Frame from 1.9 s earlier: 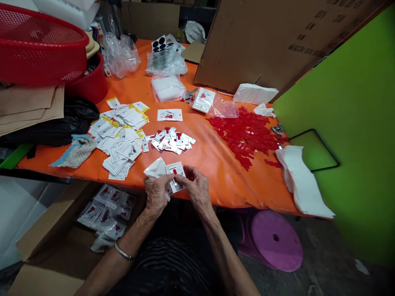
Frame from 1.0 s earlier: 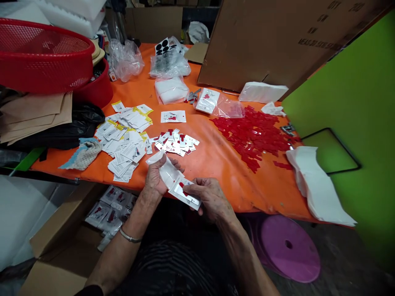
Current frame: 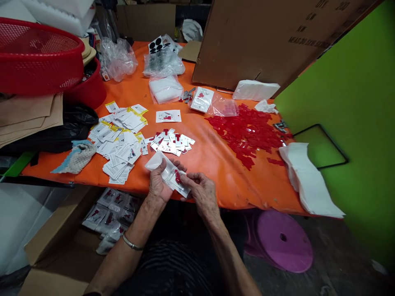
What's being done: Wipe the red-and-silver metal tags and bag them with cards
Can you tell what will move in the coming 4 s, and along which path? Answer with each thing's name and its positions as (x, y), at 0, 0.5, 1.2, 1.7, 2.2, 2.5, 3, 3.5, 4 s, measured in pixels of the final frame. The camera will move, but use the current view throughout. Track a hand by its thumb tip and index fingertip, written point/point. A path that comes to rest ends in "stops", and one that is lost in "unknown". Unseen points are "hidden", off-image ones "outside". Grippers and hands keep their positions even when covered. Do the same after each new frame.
small clear-and-white plastic bag: (165, 169) (165, 171) (167, 170) (167, 164) (166, 151) (163, 161) (162, 167) (158, 172) (161, 169)
printed card with red-and-silver tag: (177, 180) (169, 175) (164, 170) (164, 164) (163, 152) (160, 163) (159, 170) (153, 175) (157, 172)
left hand: (167, 158)/(172, 161) (164, 159)/(174, 163) (168, 166)/(178, 163) (167, 162)/(167, 158) (162, 151)/(160, 148) (162, 153)/(161, 153) (165, 157)/(163, 161) stops
right hand: (182, 177)/(186, 179) (180, 181)/(182, 183) (180, 175)/(183, 177) (179, 161)/(181, 163) (179, 144)/(183, 149) (171, 147)/(180, 153) (172, 157)/(174, 160) (163, 161)/(173, 164) (168, 161)/(176, 163)

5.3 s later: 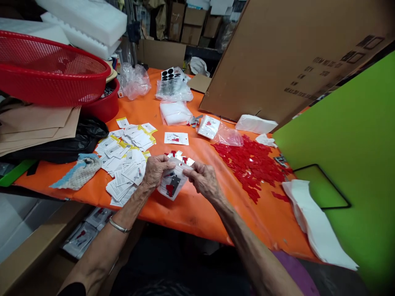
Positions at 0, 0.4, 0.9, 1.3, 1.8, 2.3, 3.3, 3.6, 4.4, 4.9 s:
small clear-and-white plastic bag: (173, 179) (171, 139) (180, 137) (181, 136) (177, 137) stops
printed card with red-and-silver tag: (172, 182) (169, 141) (178, 137) (180, 136) (175, 137) stops
small clear-and-white plastic bag: hidden hidden hidden (321, 216) (294, 195) (211, 214) (203, 217) (209, 222) (208, 207) (214, 211)
left hand: (176, 163)/(170, 165) (178, 132)/(174, 133) (186, 139)/(188, 139) (189, 138)/(187, 130) (257, 209)/(254, 207) (208, 203)/(203, 202) (211, 233)/(208, 238) (212, 234)/(202, 251) (208, 213)/(200, 222) (210, 214)/(211, 220)
right hand: (184, 170)/(191, 177) (185, 149)/(186, 156) (251, 187)/(249, 191) (311, 223)/(307, 222) (299, 215)/(286, 206) (232, 218)/(233, 226) (210, 233)/(203, 247) (200, 236)/(206, 249) (221, 227)/(212, 232) (227, 224)/(221, 224)

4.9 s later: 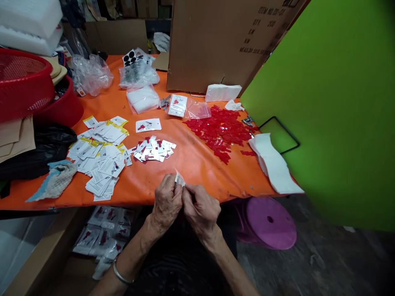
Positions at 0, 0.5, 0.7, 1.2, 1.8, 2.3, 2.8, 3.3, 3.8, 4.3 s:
small clear-and-white plastic bag: (179, 179) (197, 174) (186, 174) (176, 170) (185, 176) (186, 171) (165, 192) (143, 201) (105, 208) (104, 206)
left hand: (177, 183)/(179, 188) (183, 181)/(190, 182) (183, 173)/(185, 172) (166, 168)/(167, 171) (175, 174)/(176, 173) (183, 182)/(183, 181) (160, 176)/(168, 178) (141, 187)/(147, 186) (109, 192)/(113, 193) (107, 190)/(109, 189)
right hand: (187, 186)/(183, 188) (194, 193)/(180, 185) (200, 187)/(190, 185) (178, 199)/(169, 181) (184, 209)/(180, 191) (188, 196)/(182, 176) (173, 216)/(160, 194) (155, 222)/(136, 201) (127, 235)/(103, 216) unknown

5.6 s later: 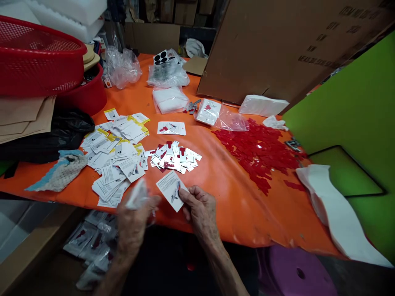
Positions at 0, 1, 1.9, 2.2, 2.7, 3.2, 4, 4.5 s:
small clear-and-white plastic bag: hidden (160, 190) (177, 191) (178, 190) (181, 189) (197, 181) (183, 194) (168, 188)
white printed card: (173, 190) (172, 183) (193, 197) (194, 197) (198, 197) (212, 187) (212, 190) (192, 229)
red-and-silver metal tag: hidden (177, 193) (195, 200) (197, 201) (200, 201) (216, 192) (211, 189) (190, 225)
small flat red piece: hidden hidden hidden (248, 176) (245, 174) (215, 181) (212, 187) (190, 222)
right hand: (180, 188)/(184, 200) (188, 191)/(184, 194) (262, 172)/(258, 172) (250, 171)/(250, 177) (247, 172)/(249, 181) (221, 183)/(231, 193) (217, 187)/(221, 198) (187, 215)/(196, 228)

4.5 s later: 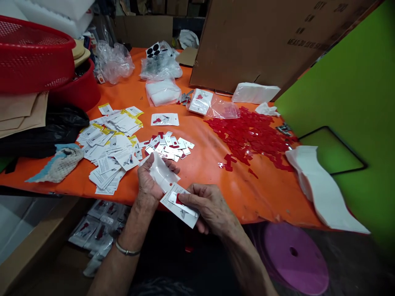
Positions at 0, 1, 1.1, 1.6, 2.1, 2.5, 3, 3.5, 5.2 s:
small clear-and-white plastic bag: (160, 172) (169, 175) (169, 174) (170, 172) (167, 173) (169, 174) (169, 175) (172, 167) (163, 118)
white printed card: (181, 205) (189, 204) (189, 200) (186, 194) (182, 187) (174, 179) (169, 175) (168, 166) (161, 118)
red-and-silver metal tag: (180, 201) (189, 200) (189, 198) (187, 191) (182, 185) (175, 178) (169, 173) (168, 165) (162, 120)
small flat red piece: (180, 199) (188, 195) (188, 191) (187, 187) (179, 183) (173, 179) (168, 175) (164, 166) (161, 121)
left hand: (154, 153)/(162, 157) (166, 157)/(175, 162) (166, 157)/(176, 162) (168, 161)/(177, 162) (163, 160)/(173, 161) (167, 163)/(177, 163) (167, 165)/(178, 163) (177, 165)/(173, 159) (144, 182)/(146, 176)
right hand: (176, 193)/(185, 204) (188, 187)/(193, 198) (187, 187)/(192, 199) (186, 182)/(191, 191) (188, 192)/(191, 196) (184, 184)/(189, 186) (177, 179)/(177, 174) (184, 164)/(186, 170) (157, 154)/(156, 156)

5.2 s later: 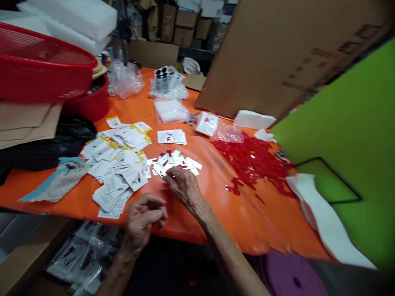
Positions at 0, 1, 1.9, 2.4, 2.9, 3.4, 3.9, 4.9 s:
small clear-and-white plastic bag: hidden (323, 199) (215, 215) (215, 212) (219, 207) (215, 194) (214, 194) (213, 205)
left hand: (158, 208)/(159, 201) (175, 214)/(171, 205) (189, 202)/(180, 197) (203, 220)/(203, 232) (204, 214)/(200, 230) (200, 208)/(199, 220) (203, 197)/(207, 201) (207, 205)/(214, 200)
right hand: (167, 175)/(165, 177) (355, 219)/(341, 220) (225, 224)/(232, 242) (204, 223)/(209, 240) (220, 221)/(218, 235) (221, 208)/(217, 216) (231, 212)/(223, 206) (242, 243)/(225, 211)

